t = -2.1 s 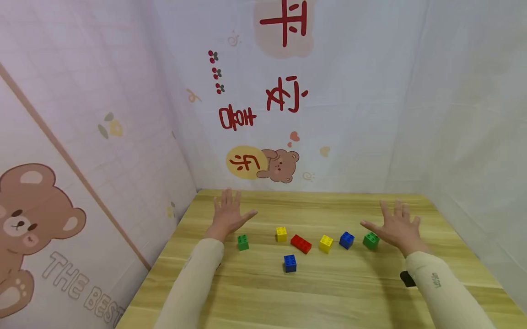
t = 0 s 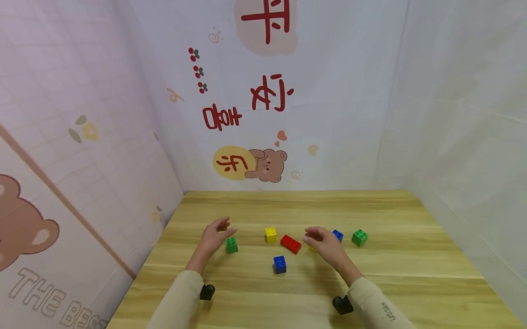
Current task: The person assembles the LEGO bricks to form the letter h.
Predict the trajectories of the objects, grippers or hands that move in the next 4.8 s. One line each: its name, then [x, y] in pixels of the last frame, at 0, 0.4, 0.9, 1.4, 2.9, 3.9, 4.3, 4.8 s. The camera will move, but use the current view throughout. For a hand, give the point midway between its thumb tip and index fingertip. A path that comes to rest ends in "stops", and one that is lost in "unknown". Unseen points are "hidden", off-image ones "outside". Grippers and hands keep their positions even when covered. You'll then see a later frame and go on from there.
green square brick: [232, 245] [232, 245] [232, 245] [232, 245] [255, 234] [277, 247] [279, 250] [279, 251]
left hand: [232, 224] [226, 236] [227, 244] [228, 247] [252, 235] [275, 248] [278, 252] [278, 252]
right hand: [305, 237] [292, 250] [283, 260] stops

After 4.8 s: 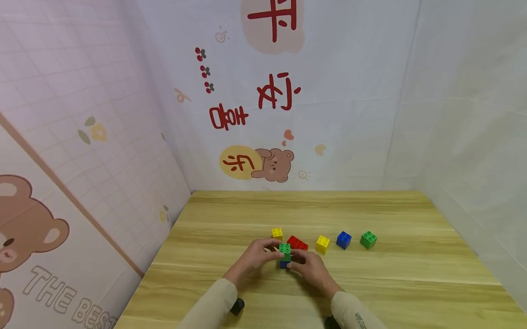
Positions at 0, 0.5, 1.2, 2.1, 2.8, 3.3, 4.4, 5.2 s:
left hand: [284, 253] [285, 255] [285, 256] [282, 254] [273, 238] [277, 224] [328, 222] [324, 245]
right hand: [287, 261] [287, 261] [287, 262] [287, 260] [294, 256] [310, 247] [359, 238] [354, 239]

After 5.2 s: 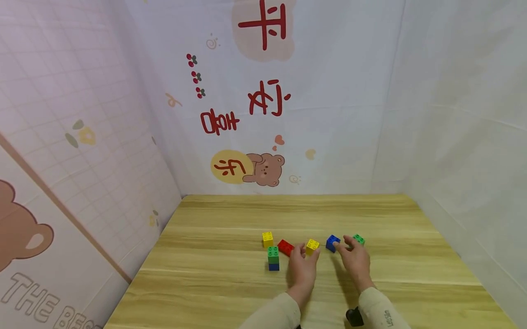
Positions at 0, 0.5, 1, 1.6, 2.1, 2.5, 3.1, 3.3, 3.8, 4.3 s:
yellow square brick: [312, 247] [311, 247] [312, 247] [315, 248] [319, 256] [320, 258] [320, 261] stops
blue square brick: [333, 243] [333, 243] [332, 242] [333, 242] [333, 240] [330, 242] [322, 248] stops
left hand: [312, 249] [313, 250] [314, 251] [316, 252] [319, 257] stops
right hand: [342, 242] [338, 244] [338, 244] [338, 243] [337, 241] [334, 241] [325, 247] [324, 249] stops

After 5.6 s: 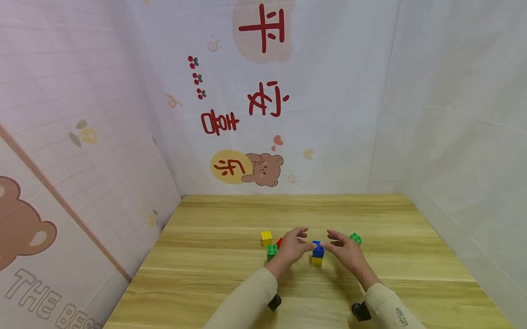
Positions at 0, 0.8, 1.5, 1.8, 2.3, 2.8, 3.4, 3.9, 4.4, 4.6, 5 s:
left hand: [314, 238] [283, 216] [265, 220] [261, 224] [259, 232] [263, 243] [266, 248] [269, 249] [273, 251] stops
right hand: [326, 238] [321, 227] [300, 227] [293, 235] [289, 244] [290, 249] [291, 250] [289, 253] [291, 253] [290, 252] [290, 244]

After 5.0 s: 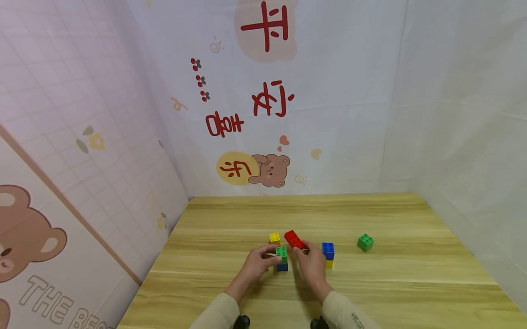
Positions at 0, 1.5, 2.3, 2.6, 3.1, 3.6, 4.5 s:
green square brick: [282, 255] [309, 253] [316, 255] [318, 254] [318, 252] [315, 250] [315, 250]
blue square brick: [282, 267] [310, 266] [315, 267] [317, 264] [317, 261] [314, 257] [314, 257]
red rectangular brick: [294, 240] [323, 230] [322, 238] [320, 241] stops
left hand: [281, 256] [309, 252] [312, 250] [310, 248] [312, 246] stops
right hand: [298, 247] [331, 234] [330, 240] [328, 242] stops

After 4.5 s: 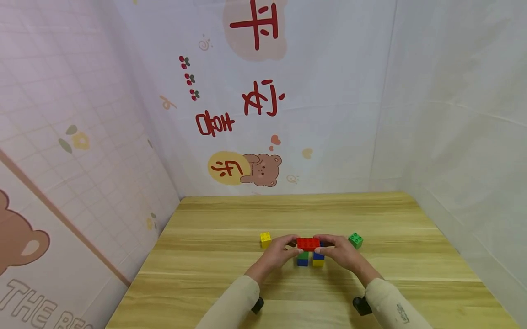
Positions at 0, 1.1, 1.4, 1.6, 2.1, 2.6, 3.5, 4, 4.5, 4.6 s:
red rectangular brick: [308, 244] [308, 245] [302, 244] [291, 243] [286, 244] stops
left hand: [304, 247] [304, 248] [298, 247] [287, 247] [282, 249] [282, 251] [263, 244] [258, 238] [261, 240] [261, 241]
right hand: [315, 245] [316, 247] [309, 247] [298, 246] [295, 246] [299, 247] stops

